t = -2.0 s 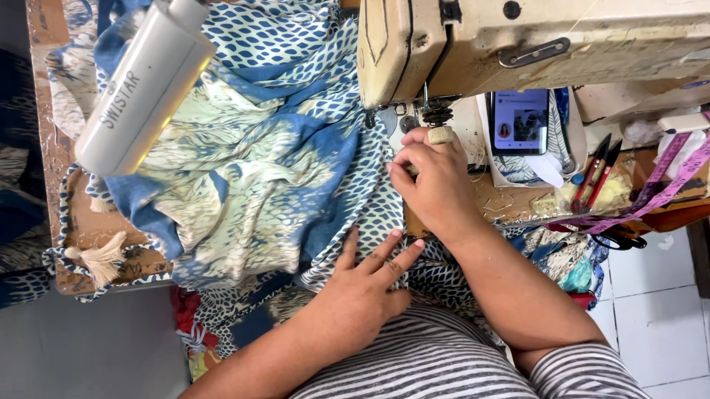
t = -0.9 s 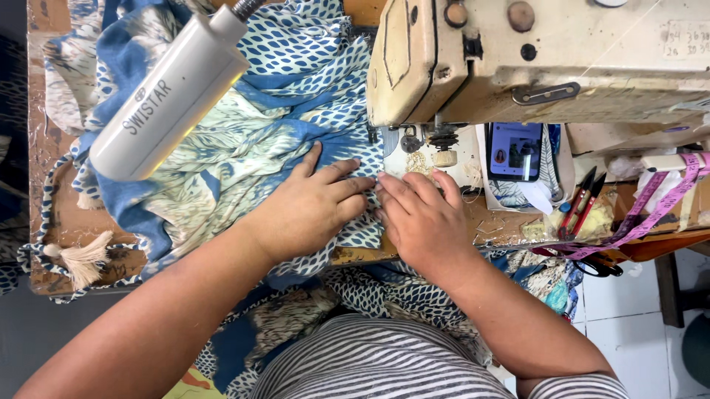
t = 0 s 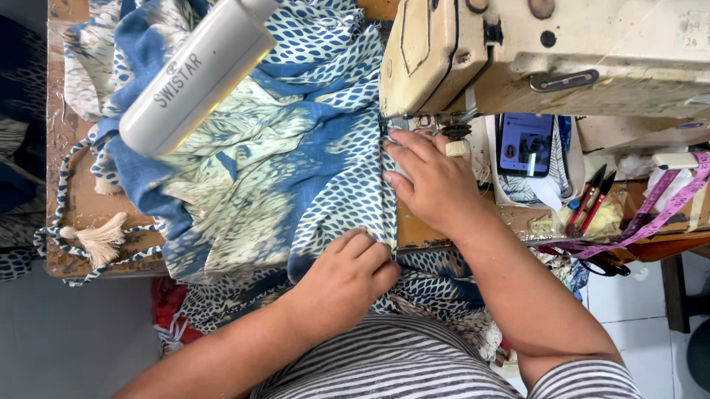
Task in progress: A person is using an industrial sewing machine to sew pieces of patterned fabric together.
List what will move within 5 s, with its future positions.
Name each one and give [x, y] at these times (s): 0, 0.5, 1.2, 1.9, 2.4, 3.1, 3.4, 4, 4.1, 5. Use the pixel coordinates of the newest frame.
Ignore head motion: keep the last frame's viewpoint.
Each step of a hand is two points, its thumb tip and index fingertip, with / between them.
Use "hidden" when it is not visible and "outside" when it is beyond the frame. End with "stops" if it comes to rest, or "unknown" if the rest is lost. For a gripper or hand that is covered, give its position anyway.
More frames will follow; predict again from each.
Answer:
blue patterned garment with tassel cord: [261, 150] [261, 153] [261, 145] [253, 128] [255, 133] [263, 128] [264, 120] [256, 113] [255, 114] [262, 87]
left hand: [387, 275]/[390, 270] [376, 278]/[385, 268] [377, 258]/[384, 248] [379, 209]/[377, 203] [376, 197]/[371, 197] [379, 200]/[387, 189] [382, 175]/[388, 164] [379, 150]/[375, 148] [378, 151]/[375, 147] [363, 133]/[371, 138]
right hand: [388, 173]/[388, 147] [414, 175]/[395, 156] [406, 168]/[385, 149] [404, 161]/[381, 148] [403, 155]/[388, 141] [405, 166]/[385, 161] [409, 159]/[392, 143] stops

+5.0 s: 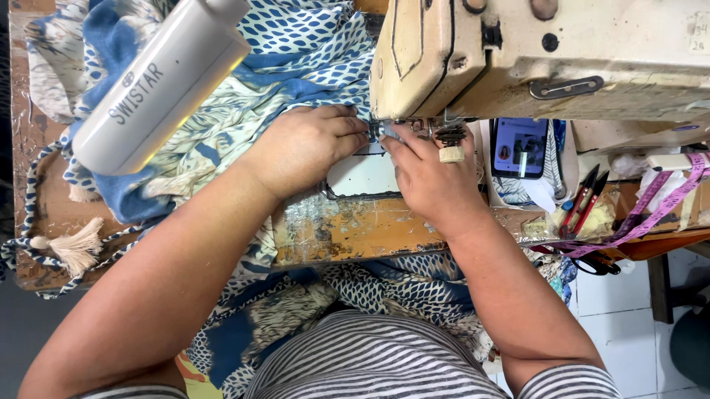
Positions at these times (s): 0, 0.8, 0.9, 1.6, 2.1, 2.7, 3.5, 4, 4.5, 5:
blue patterned garment with tassel cord: [238, 105] [235, 108] [235, 108] [212, 123] [322, 93] [311, 81] [295, 64] stops
blue patterned fabric panel with straps: hidden hidden hidden [247, 314] [247, 314] [279, 293] [303, 309] [182, 313] [173, 254] [275, 227]
left hand: [353, 141]/[361, 145] [350, 140]/[367, 127] [346, 139]/[366, 127] [219, 151]/[177, 107] [243, 63]/[219, 49] [268, 304]/[259, 291] [256, 304]/[252, 295] outside unknown
right hand: [401, 163]/[387, 143] [630, 172]/[627, 158] [630, 176]/[639, 155] [622, 175]/[655, 150] [592, 231]/[601, 220] [445, 283]/[442, 273] [387, 322]/[367, 318] [393, 280]/[374, 260] [418, 253]/[409, 232] [410, 200]/[423, 173]

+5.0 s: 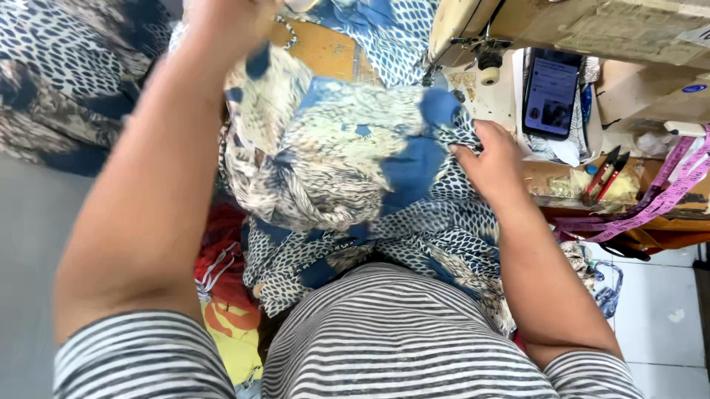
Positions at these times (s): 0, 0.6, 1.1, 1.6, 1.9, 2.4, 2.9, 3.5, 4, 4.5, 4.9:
blue patterned fabric panel with straps: [338, 155] [301, 134] [295, 119] [294, 117] [294, 113] [293, 109] [235, 69] stops
blue and cream patterned fabric piece: hidden hidden [464, 183] [464, 183] [464, 183] [464, 183] [484, 226] [518, 257] [642, 235] [529, 199] [317, 172]
left hand: [287, 31]/[269, 41] [369, 157]/[379, 119] [425, 152]/[431, 124] [424, 159]/[413, 97] [422, 167]/[415, 105] [426, 157]/[413, 100] [452, 240]/[448, 223] [455, 265]/[458, 234] [447, 168]/[465, 157] [256, 45]/[246, 31] [360, 57]/[362, 70]
right hand: [452, 146]/[466, 127] [455, 164]/[461, 135] [413, 198]/[413, 179] [417, 152]/[420, 128] [424, 132]/[424, 115] [431, 123]/[430, 104] [475, 247]/[477, 236] [551, 233]/[539, 229] unknown

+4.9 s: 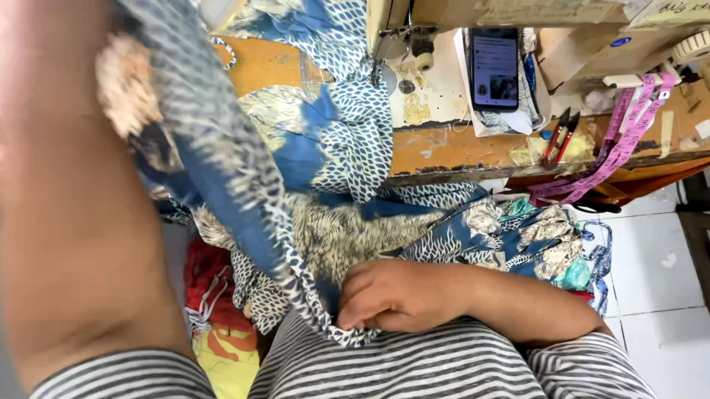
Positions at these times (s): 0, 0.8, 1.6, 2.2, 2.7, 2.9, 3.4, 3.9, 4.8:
blue and cream patterned fabric piece: [244, 199] [312, 117] [308, 133] [319, 124] [323, 121] [324, 126] [322, 124] [309, 115] [284, 106]
left hand: [295, 73]/[301, 85] [351, 82]/[337, 108] [375, 88]/[381, 86] [378, 102]/[379, 97] [381, 109]/[383, 96] [377, 109]/[378, 102] [380, 105]/[387, 105] [392, 128]/[386, 116] [378, 122]/[365, 94]
right hand: [361, 302]/[333, 305] [365, 117]/[358, 114] [378, 197]/[371, 190] [375, 222]/[388, 215] [384, 205]/[388, 210] [383, 199]/[384, 204] [376, 212]/[387, 225] [372, 212]/[384, 227] [481, 155]/[474, 139]

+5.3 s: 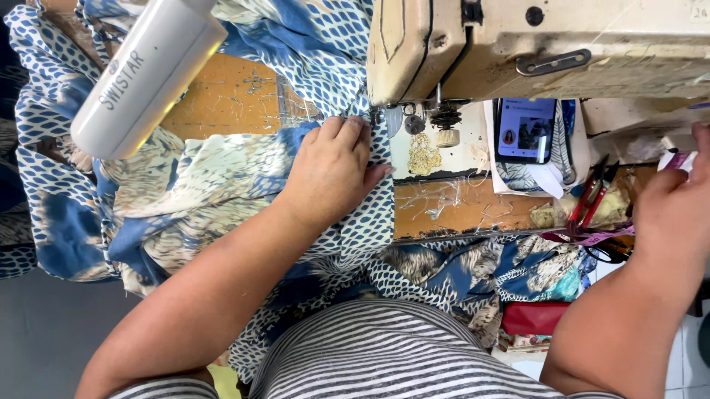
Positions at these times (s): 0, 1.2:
blue and cream patterned fabric piece: [250, 194] [230, 203]
left hand: [387, 171]/[365, 129] [345, 189]/[331, 136]
right hand: [684, 170]/[695, 127] [560, 210]/[576, 183]

